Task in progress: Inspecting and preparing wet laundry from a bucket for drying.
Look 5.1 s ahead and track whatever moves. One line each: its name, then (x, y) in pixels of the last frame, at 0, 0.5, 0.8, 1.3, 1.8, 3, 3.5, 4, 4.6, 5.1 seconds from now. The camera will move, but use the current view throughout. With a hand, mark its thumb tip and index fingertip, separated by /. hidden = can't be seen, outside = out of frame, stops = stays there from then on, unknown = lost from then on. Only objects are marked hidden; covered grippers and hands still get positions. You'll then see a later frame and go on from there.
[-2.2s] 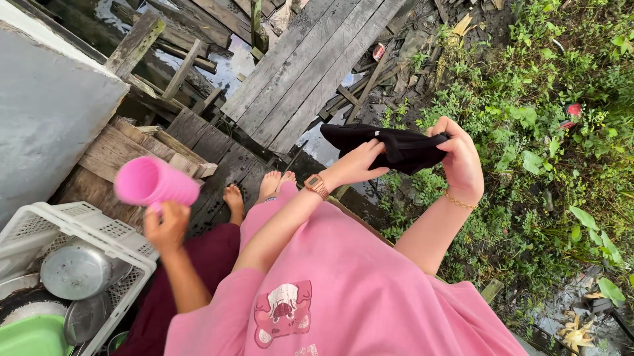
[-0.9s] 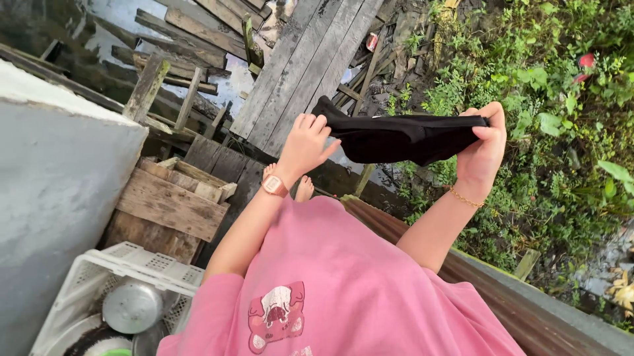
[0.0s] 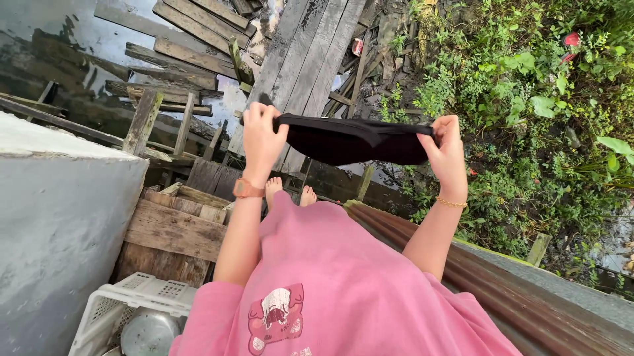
black garment with orange print: (352, 139) (342, 129) (341, 136) (354, 148) (343, 143) (316, 133) (311, 115) (299, 111) (328, 125) (322, 148)
left hand: (284, 122)/(277, 118) (277, 118)/(267, 118) (274, 128)/(263, 128) (278, 161)/(278, 152) (277, 140)/(267, 134) (240, 116)/(222, 119) (232, 109)/(215, 110) (233, 113)/(228, 107) (296, 119)/(292, 113) (332, 145)/(326, 129)
right hand: (420, 131)/(430, 128) (421, 127)/(422, 122) (421, 126)/(425, 124) (432, 129)/(433, 127) (420, 138)/(424, 136) (398, 122)/(404, 119) (395, 92)/(399, 91) (386, 100)/(390, 98) (388, 126)/(403, 110) (330, 143)/(329, 136)

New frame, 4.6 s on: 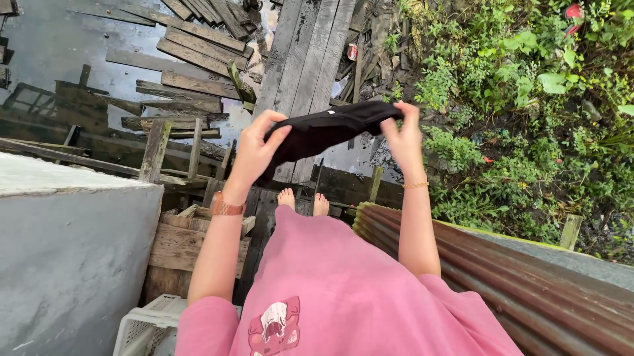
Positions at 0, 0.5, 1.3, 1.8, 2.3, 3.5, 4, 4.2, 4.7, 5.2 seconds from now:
black garment with orange print: (322, 130) (318, 153) (334, 157) (344, 155) (354, 151) (407, 148) (401, 151) (400, 149) (401, 152) (403, 153)
left hand: (289, 128)/(285, 123) (325, 148)/(318, 134) (324, 181)/(322, 160) (316, 164)/(310, 157) (329, 167)/(320, 150) outside outside unknown
right hand: (382, 123)/(395, 106) (326, 147)/(325, 140) (358, 151)/(355, 143) (373, 150)/(374, 143) (382, 143)/(388, 140) (444, 138)/(455, 140) (434, 143)/(445, 138) (432, 142)/(443, 137) (432, 143)/(442, 141) (435, 142)/(448, 139)

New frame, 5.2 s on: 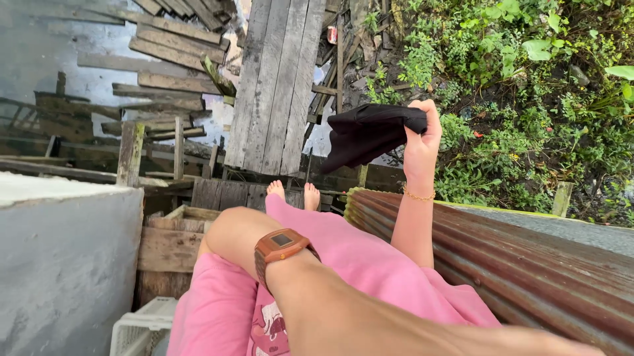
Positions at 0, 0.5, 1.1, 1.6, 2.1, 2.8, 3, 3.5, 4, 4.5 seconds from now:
black garment with orange print: (369, 132) (368, 150) (370, 125) (329, 115) (315, 104) (331, 130) (331, 135) (327, 133) (314, 151) (316, 158)
left hand: (405, 220)/(372, 131) (362, 153)/(360, 137) (328, 143)/(324, 135) (341, 126)/(331, 110) (316, 113)/(304, 82) (324, 149)/(316, 127) (322, 151)/(312, 131) (327, 125)/(324, 132) (318, 121)/(323, 129) (328, 135)/(321, 139)
right hand: (401, 117)/(412, 113) (384, 142)/(379, 133) (407, 107)/(413, 103) (352, 125)/(360, 117) (313, 151)/(324, 137) (349, 113)/(343, 125) (348, 117)/(346, 131) (345, 123)/(335, 128) (322, 139)/(329, 136) (337, 124)/(336, 126)

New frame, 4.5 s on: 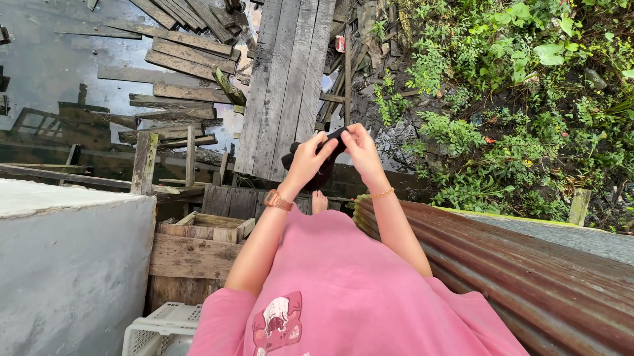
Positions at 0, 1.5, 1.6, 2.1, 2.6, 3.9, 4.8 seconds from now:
black garment with orange print: (323, 166) (416, 144) (420, 143) (434, 135) (431, 139) (444, 136) (437, 125)
left hand: (334, 143)/(328, 147) (353, 71)/(338, 54) (324, 58)/(300, 39) (455, 153)/(461, 122) (440, 137)/(438, 112) (436, 119)/(439, 108) (446, 108)/(449, 99)
right hand: (344, 132)/(343, 134) (445, 117)/(446, 124) (456, 115)/(455, 122) (457, 112)/(456, 118) (457, 106)/(456, 115) (486, 108)/(479, 114) (477, 115)/(479, 121)

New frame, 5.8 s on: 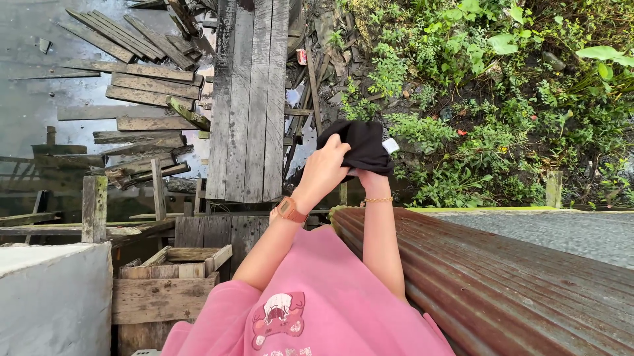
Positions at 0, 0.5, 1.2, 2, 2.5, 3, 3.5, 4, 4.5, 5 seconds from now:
black garment with orange print: (361, 145) (358, 145) (349, 145) (358, 148) (358, 141) (363, 131) (326, 108) (352, 114) (371, 119) (390, 111)
left hand: (343, 166)/(344, 150) (356, 161)/(344, 145) (348, 164)/(349, 145) (361, 170)/(361, 151) (366, 175)/(369, 153) (377, 162)/(376, 140) (352, 135)/(339, 120) (355, 151)/(347, 133) (382, 143)/(375, 135) (401, 131)/(401, 114)
right hand: (373, 138)/(363, 130) (378, 144)/(368, 133) (349, 150)/(354, 151) (364, 146)/(355, 146) (376, 146)/(364, 142) (376, 127)/(366, 126) (319, 103)/(306, 103) (368, 102)/(356, 90) (393, 122)/(388, 120) (397, 112)/(389, 111)

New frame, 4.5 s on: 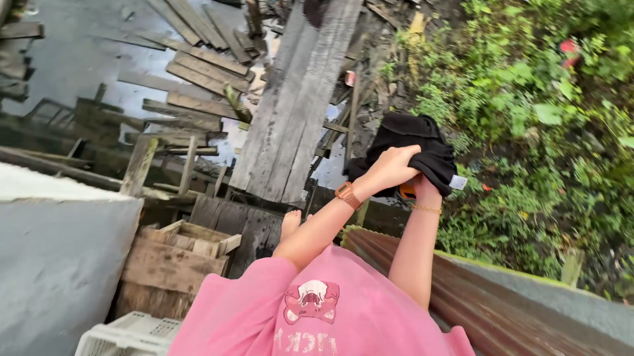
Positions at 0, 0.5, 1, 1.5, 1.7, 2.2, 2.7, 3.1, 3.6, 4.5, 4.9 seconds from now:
black garment with orange print: (411, 146) (434, 143) (438, 152) (441, 157) (446, 154) (419, 152) (436, 150) (460, 155) (460, 165) (456, 159) (462, 161)
left hand: (422, 169)/(417, 160) (444, 162)/(449, 146) (450, 180)/(455, 166) (453, 198)/(455, 174) (460, 191)/(456, 178) (413, 109)/(416, 107) (392, 109)/(406, 114) (386, 128)/(391, 130) (369, 141)/(370, 142) (356, 128)/(361, 136) (365, 135)/(364, 139)
right hand: (429, 156)/(424, 153) (436, 146)/(428, 144) (446, 165)/(440, 166) (452, 173)/(438, 165) (456, 151)/(447, 131) (415, 154)/(414, 144) (506, 158)/(508, 150) (554, 171)/(566, 167) (564, 169)/(576, 164) (564, 156)/(573, 149) (569, 159)/(577, 152)

